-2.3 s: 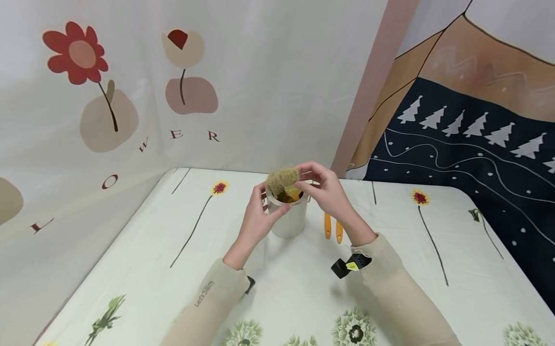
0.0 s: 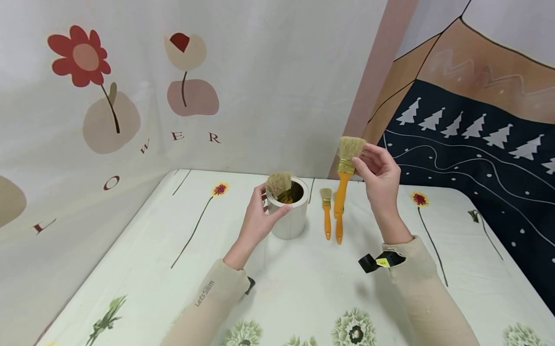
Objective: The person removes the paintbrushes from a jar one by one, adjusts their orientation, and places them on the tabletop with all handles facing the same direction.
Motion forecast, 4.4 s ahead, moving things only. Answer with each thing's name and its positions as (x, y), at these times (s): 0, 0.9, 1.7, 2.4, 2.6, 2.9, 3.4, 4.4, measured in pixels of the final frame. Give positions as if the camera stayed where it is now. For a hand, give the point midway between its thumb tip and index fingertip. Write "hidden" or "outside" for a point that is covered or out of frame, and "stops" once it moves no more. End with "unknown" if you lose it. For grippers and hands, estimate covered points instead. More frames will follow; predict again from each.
wide orange-handled paintbrush: (345, 175) hidden (351, 196) (357, 209) (357, 210) (356, 212) (355, 213) (358, 217)
right hand: (352, 151) (354, 160) (357, 173) (360, 188) (359, 191) (356, 194) (355, 196) (355, 187)

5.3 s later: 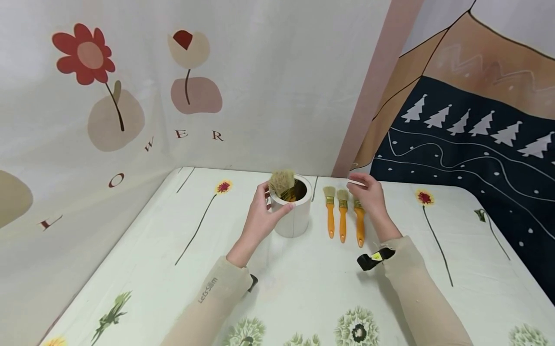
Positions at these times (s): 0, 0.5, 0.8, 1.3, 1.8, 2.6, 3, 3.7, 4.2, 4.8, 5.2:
wide orange-handled paintbrush: (284, 186) (284, 186) (284, 186) (284, 186) (284, 186) (285, 188) (283, 188) (286, 189) (310, 167) (350, 158) (366, 170)
right hand: (343, 179) (329, 175) (321, 174) (302, 175) (283, 179) (282, 191) (279, 192) (284, 183) (314, 152) (358, 141) (372, 152)

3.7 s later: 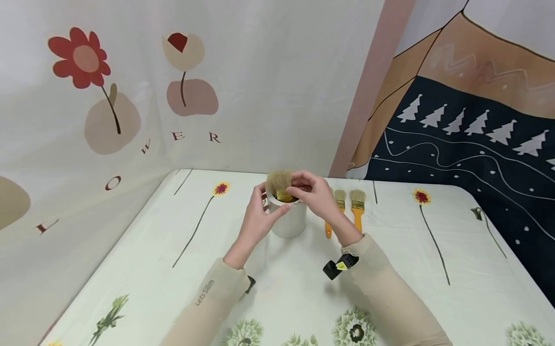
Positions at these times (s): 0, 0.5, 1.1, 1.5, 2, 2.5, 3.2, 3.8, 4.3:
wide orange-handled paintbrush: (283, 190) (305, 168) (344, 159) (361, 171) (374, 188) (375, 208) (373, 213) stops
right hand: (281, 184) (310, 153) (353, 141) (368, 153) (378, 168) (377, 188) (373, 200) (373, 202) (373, 195)

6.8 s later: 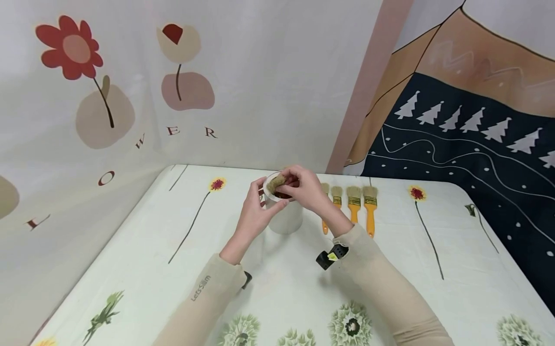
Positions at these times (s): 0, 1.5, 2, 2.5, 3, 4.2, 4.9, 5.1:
wide orange-handled paintbrush: (277, 185) (356, 160) (383, 185) (389, 202) (387, 211) (389, 221) stops
right hand: (270, 183) (366, 135) (387, 158) (393, 178) (390, 191) (387, 174) (358, 167) (349, 166)

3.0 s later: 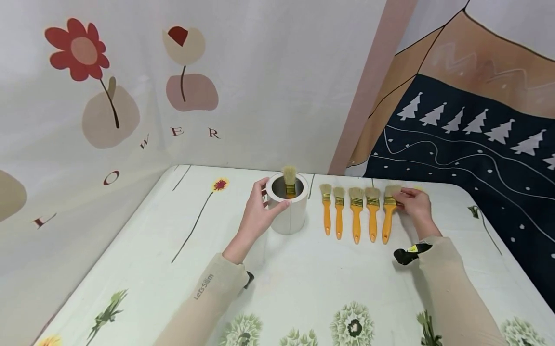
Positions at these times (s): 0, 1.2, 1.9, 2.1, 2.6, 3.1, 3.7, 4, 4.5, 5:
narrow orange-handled paintbrush: (290, 185) (290, 185) (290, 185) (290, 185) (290, 185) (290, 185) (284, 187) (284, 185) (301, 169) hidden
right hand: (392, 192) (390, 175) (360, 168) (351, 167) (325, 167) (298, 169) (280, 175) (279, 172) (302, 147) unknown

